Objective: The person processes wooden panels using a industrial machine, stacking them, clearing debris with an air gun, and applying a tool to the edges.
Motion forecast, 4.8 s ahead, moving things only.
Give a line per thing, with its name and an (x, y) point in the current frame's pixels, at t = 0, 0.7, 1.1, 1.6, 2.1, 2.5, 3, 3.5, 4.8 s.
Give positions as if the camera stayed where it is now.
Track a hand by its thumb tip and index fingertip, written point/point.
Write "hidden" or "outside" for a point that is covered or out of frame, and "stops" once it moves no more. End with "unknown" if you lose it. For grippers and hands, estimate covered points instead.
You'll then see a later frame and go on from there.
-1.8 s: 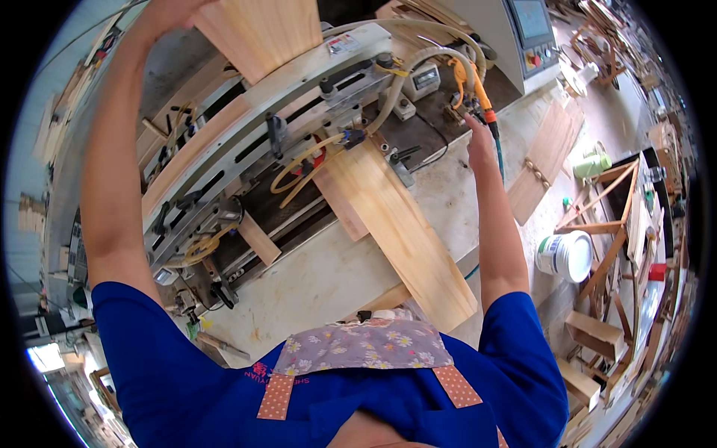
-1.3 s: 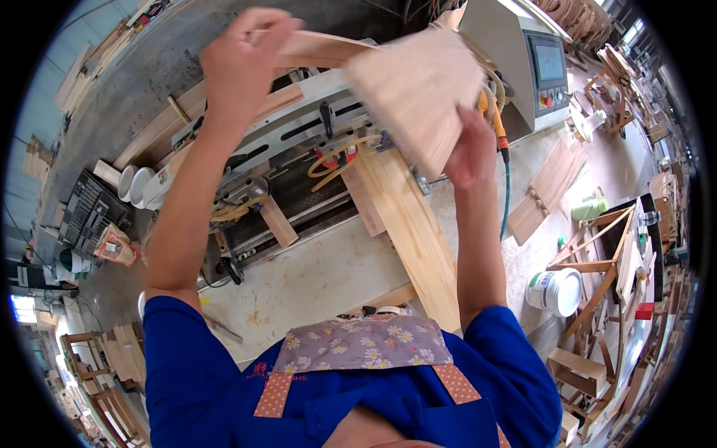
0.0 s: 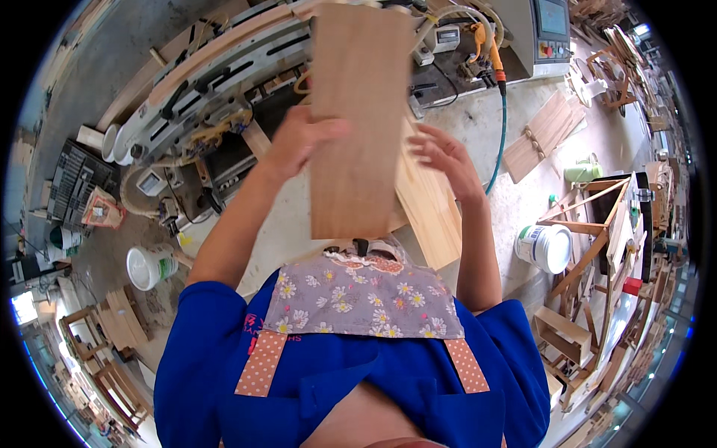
short wide wooden panel with notched end: (356, 121) (147, 248) (139, 274) (218, 270) (228, 265) stops
long wide wooden panel: (428, 202) (464, 183) (284, 231) (278, 236) (292, 225) stops
long narrow wooden strip: (346, 120) (346, 120) (346, 120) (346, 120) (336, 105) (408, 139) (405, 149) stops
short narrow wooden strip: (257, 140) (257, 140) (257, 140) (257, 140) (257, 140) (257, 140) (356, 167) (371, 169) (371, 169)
orange air gun with teal hose: (490, 50) (490, 50) (490, 50) (490, 50) (490, 50) (490, 50) (490, 50) outside (492, 179)
left hand: (346, 126)/(352, 119) (120, 259)/(127, 243) (112, 289)/(114, 272) (207, 284)/(206, 274) (258, 276)/(270, 276) (287, 148)/(256, 140) (369, 203)/(343, 167) (267, 218)/(237, 201) (273, 220)/(250, 201)
right hand: (428, 151)/(420, 132) (518, 241)/(523, 249) (393, 223)/(396, 208) (301, 245)/(291, 240) (363, 143)/(369, 117) (433, 193)/(443, 168) (497, 101)/(516, 100) (519, 7)/(514, 11) (497, 188)/(510, 194)

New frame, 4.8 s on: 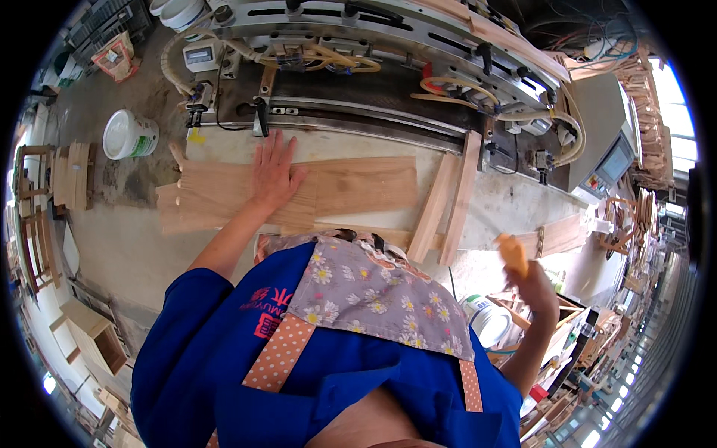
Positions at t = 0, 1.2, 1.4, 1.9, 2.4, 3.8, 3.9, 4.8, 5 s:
short wide wooden panel with notched end: (241, 190) (241, 190) (241, 190) (241, 190) (241, 190) (277, 167) (296, 123) outside outside
orange air gun with teal hose: (513, 255) outside outside (597, 81) (566, 148) stops
left hand: (303, 170)/(292, 139) (344, 114)/(329, 91) (343, 116)/(329, 90) (337, 112)/(322, 89) (346, 102)/(331, 76) (207, 131)/(200, 130) (207, 118)/(205, 109) outside unknown
right hand: (512, 264)/(515, 273) outside outside (586, 85)/(595, 109) (584, 152)/(585, 153) (344, 217)/(323, 169) (376, 207)/(341, 160) (418, 37)/(398, 4) outside

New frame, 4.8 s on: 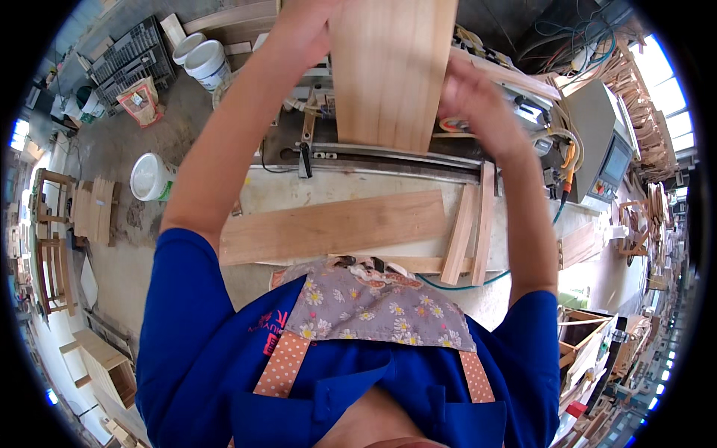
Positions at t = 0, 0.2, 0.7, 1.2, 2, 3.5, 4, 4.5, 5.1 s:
short wide wooden panel with notched end: (390, 62) (383, 8) outside (370, 8) (359, 10) stops
pinkish wooden batten: (393, 46) (393, 46) (393, 46) (393, 46) (393, 46) (386, 55) (450, 26) (445, 1) (407, 13)
left hand: outside outside (370, 1)/(358, 0) (364, 25)/(362, 19) (355, 20)/(355, 9) (361, 5)/outside stops
right hand: (435, 92)/(416, 64) outside outside (386, 15)/(390, 17) (374, 20)/(380, 22) (440, 73)/(435, 51) (520, 29)/(521, 18) outside (396, 21)/(398, 13)

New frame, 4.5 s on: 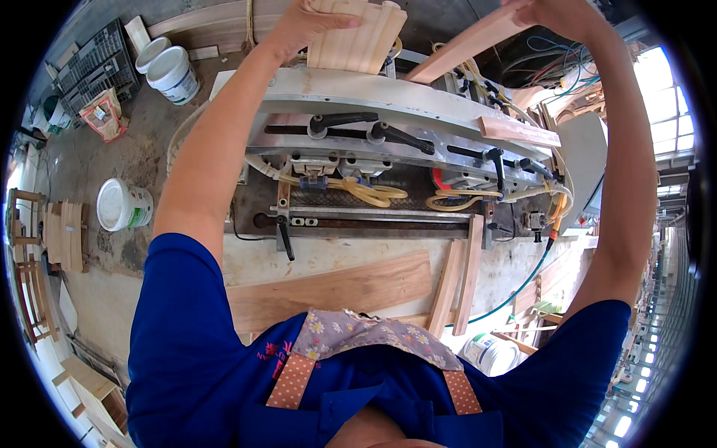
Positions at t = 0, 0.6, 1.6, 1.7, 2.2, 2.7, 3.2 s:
pinkish wooden batten: (468, 43) (410, 42) stops
left hand: (353, 25)/(348, 14) (355, 25)/(349, 15) (350, 26)/(343, 15) (351, 25)/(344, 14) (352, 26)/(344, 14) (354, 25)/(346, 14) (171, 112)/(164, 101)
right hand: (527, 21)/(514, 3) (396, 50)/(397, 37) (391, 46)/(394, 43) (392, 46)/(395, 43) (416, 10)/(397, 25) (407, 2)/(394, 19) (412, 4)/(396, 17)

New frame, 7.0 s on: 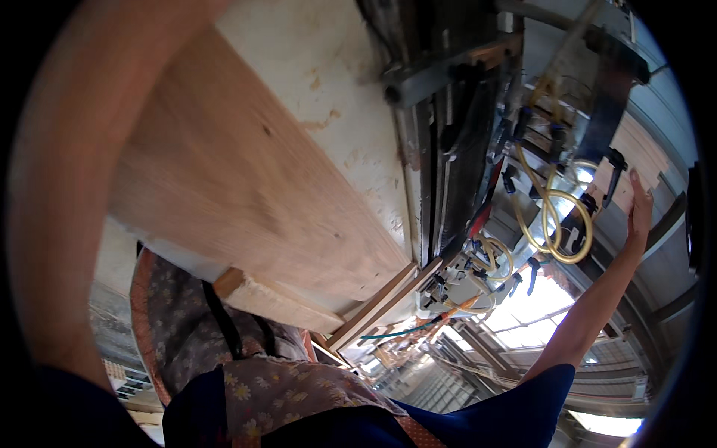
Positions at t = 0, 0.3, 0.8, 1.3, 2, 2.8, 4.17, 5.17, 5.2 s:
short wide wooden panel with notched end: (633, 151) (613, 145) stops
long wide wooden panel: (241, 185) (241, 185) (213, 137) (245, 235) (240, 182) (283, 141) (302, 169) (309, 179) (309, 178)
short narrow wooden strip: (370, 305) (370, 305) (370, 305) (370, 305) (370, 305) (370, 305) (393, 288) (444, 156) (442, 153)
pinkish wooden batten: (627, 188) (599, 174) stops
right hand: (635, 174)/(630, 169) (623, 162)/(634, 162) (413, 316)/(428, 292) (364, 335)/(358, 311) (357, 174)/(329, 161) (355, 121)/(327, 115) (347, 288)/(373, 281) (379, 157)/(425, 139) (382, 153)/(426, 136)

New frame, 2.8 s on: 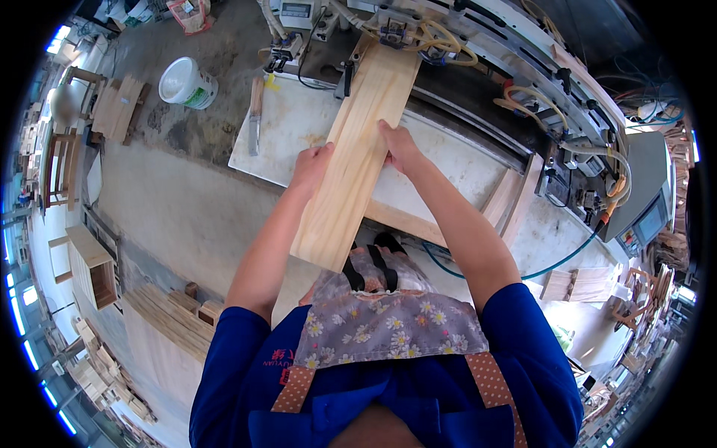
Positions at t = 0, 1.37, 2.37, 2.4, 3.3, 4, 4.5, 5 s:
long wide wooden panel: (355, 157) (355, 161) (356, 161) (356, 161) (349, 157) (355, 148) (367, 144) (367, 144)
long narrow wooden strip: (523, 202) (523, 202) (523, 202) (523, 202) (523, 202) (523, 202) (523, 202) (520, 226)
short narrow wooden strip: (500, 202) (495, 207) (422, 91) (421, 91) (426, 90) stops
left hand: (331, 146)/(333, 159) (391, 121)/(380, 84) (387, 109)/(380, 86) (387, 109)/(379, 87) (356, 86)/(365, 96) (271, 82)/(277, 86) (404, 188)/(400, 173) (491, 212)/(487, 210)
right hand: (377, 122)/(374, 131) (467, 233)/(492, 218) (407, 126)/(421, 94) (408, 124)/(420, 92) (376, 127)/(374, 132) (365, 127)/(369, 133) (552, 283)/(552, 288) (555, 282)/(556, 299)

